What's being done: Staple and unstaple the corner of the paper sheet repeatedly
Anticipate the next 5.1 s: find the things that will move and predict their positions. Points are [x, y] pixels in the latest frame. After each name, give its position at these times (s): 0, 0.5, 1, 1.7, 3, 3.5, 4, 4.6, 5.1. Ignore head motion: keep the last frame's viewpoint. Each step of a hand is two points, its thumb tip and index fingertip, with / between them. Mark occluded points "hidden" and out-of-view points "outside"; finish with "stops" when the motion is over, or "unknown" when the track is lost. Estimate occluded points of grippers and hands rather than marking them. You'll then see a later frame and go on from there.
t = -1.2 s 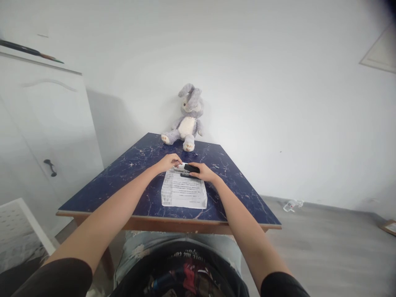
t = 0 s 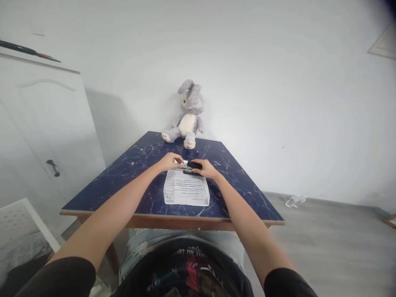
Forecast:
printed paper sheet: [186, 186] [186, 186] [186, 185] [186, 186] [186, 187] [187, 184] [205, 186] [205, 187] [162, 190]
black stapler with orange button: [194, 167] [193, 168] [193, 168] [193, 168] [195, 168] [187, 169] [204, 172] stops
small metal staple-removing tool: [178, 162] [178, 163] [178, 160] [179, 165] [183, 163] [167, 152] [168, 157] hidden hidden
left hand: [183, 167]/[183, 164] [182, 170]/[181, 169] [184, 163]/[184, 160] [183, 169]/[185, 167] [186, 170]/[186, 162] [174, 153]/[172, 154] [173, 159]/[172, 161] [168, 156]/[170, 158] [153, 148]/[156, 149]
right hand: [193, 170]/[189, 163] [192, 171]/[190, 163] [193, 170]/[189, 163] [192, 170]/[190, 162] [193, 170]/[191, 162] [183, 172]/[182, 164] [201, 177]/[202, 173] [200, 165]/[200, 162] [159, 163]/[157, 157]

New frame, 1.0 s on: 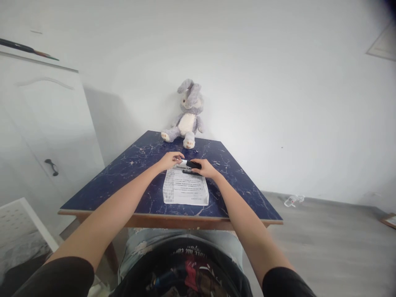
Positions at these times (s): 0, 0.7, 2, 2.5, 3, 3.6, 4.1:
printed paper sheet: [186, 185] [186, 186] [186, 186] [186, 184] [205, 186] [204, 187] [161, 190]
black stapler with orange button: [193, 167] [193, 168] [194, 167] [186, 169] [203, 172] stops
small metal staple-removing tool: [178, 159] [179, 164] [183, 163] [167, 152] [168, 157] hidden hidden
left hand: [183, 162]/[184, 159] [183, 169]/[185, 167] [185, 170]/[186, 162] [174, 153]/[172, 154] [173, 159]/[171, 160] [168, 156]/[170, 158] [153, 147]/[155, 148]
right hand: [192, 170]/[189, 162] [192, 170]/[189, 162] [193, 170]/[190, 162] [182, 172]/[182, 163] [201, 177]/[202, 173] [200, 165]/[200, 161] [159, 162]/[156, 157]

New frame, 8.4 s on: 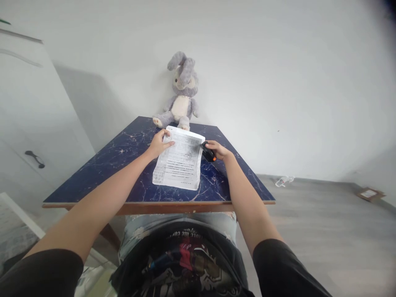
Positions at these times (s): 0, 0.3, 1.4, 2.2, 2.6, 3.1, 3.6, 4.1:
printed paper sheet: [180, 158] [180, 161] [180, 165] stops
black stapler with orange button: [209, 153] [208, 153] [211, 149] [190, 160] [189, 161] [186, 157] [184, 145] [192, 141]
left hand: [174, 143]/[168, 137] [176, 145]/[171, 139] [176, 155]/[176, 152] [177, 154]/[179, 152] [177, 145]/[177, 148] [174, 139]/[176, 142] [172, 140]/[178, 143] [176, 144]/[176, 143]
right hand: [206, 146]/[202, 146] [203, 150]/[199, 148] [206, 143]/[209, 144] [189, 162]/[186, 162] [200, 163]/[188, 157] [188, 164]/[179, 154] [194, 148]/[182, 143] [193, 148]/[190, 138]

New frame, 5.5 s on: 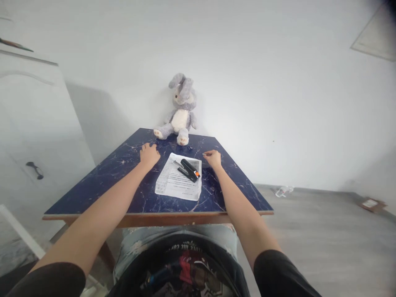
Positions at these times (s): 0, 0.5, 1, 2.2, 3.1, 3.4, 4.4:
printed paper sheet: [179, 177] [179, 177] [182, 180] [184, 181] [185, 181] [186, 180] [192, 180]
small metal staple-removing tool: hidden hidden [171, 155] [175, 163] [172, 161] [169, 161] [170, 157]
left hand: [161, 152]/[159, 149] [155, 158]/[158, 158] [174, 157]/[176, 154] [178, 168]/[181, 165] [175, 168]/[177, 164] [172, 168]/[175, 164] [177, 161]/[177, 160]
right hand: [205, 156]/[204, 155] [205, 155]/[206, 148] [183, 163]/[183, 164] [185, 170]/[184, 167] [185, 170]/[184, 168] [186, 168]/[186, 168] [188, 175]/[191, 172]

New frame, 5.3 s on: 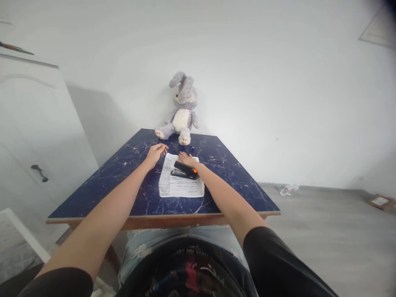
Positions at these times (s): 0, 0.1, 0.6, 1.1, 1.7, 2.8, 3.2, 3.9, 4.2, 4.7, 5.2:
black stapler with orange button: [184, 170] [184, 170] [184, 170] [184, 170] [184, 170] [184, 170] [184, 170] [184, 170] [183, 174] [214, 154] [214, 158]
left hand: [167, 145]/[168, 149] [165, 145]/[166, 149] [166, 152]/[167, 155] [171, 161]/[170, 160] [171, 160]/[170, 158] [172, 161]/[174, 156] [171, 160]/[169, 158] [171, 155]/[172, 155] [172, 153]/[172, 157] [173, 149]/[173, 153] [174, 149]/[173, 153]
right hand: [177, 161]/[177, 156] [171, 161]/[171, 157] [177, 165]/[174, 159] [185, 157]/[183, 164] [184, 166]/[182, 164] [185, 162]/[181, 159] [176, 161]/[174, 158] [200, 149]/[200, 154] [178, 178]/[177, 170] [216, 141]/[209, 145] [212, 148]/[206, 152]

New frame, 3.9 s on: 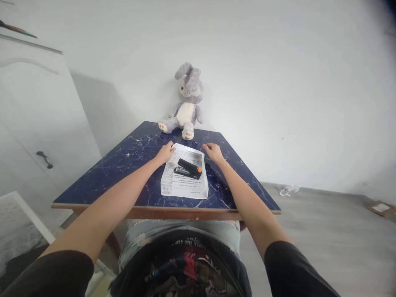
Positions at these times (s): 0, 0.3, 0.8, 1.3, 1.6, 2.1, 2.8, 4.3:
printed paper sheet: [185, 172] [184, 173] [184, 170] [182, 171] [180, 176] [178, 178] [179, 177] [216, 183]
black stapler with orange button: [189, 169] [186, 168] [218, 150] [217, 154] [219, 159] [217, 166] [217, 165] [216, 168]
left hand: [174, 149]/[175, 149] [175, 147]/[175, 150] [176, 142]/[176, 147] [177, 142]/[176, 147] [181, 145]/[180, 150] [181, 146]/[178, 152] [179, 147]/[175, 152] [178, 152]/[178, 155]
right hand: [203, 145]/[202, 149] [180, 172]/[179, 164] [220, 138]/[213, 141] [215, 144]/[210, 148] [213, 151]/[208, 153] [206, 162]/[204, 164] [206, 156]/[207, 160] [208, 155]/[211, 161]

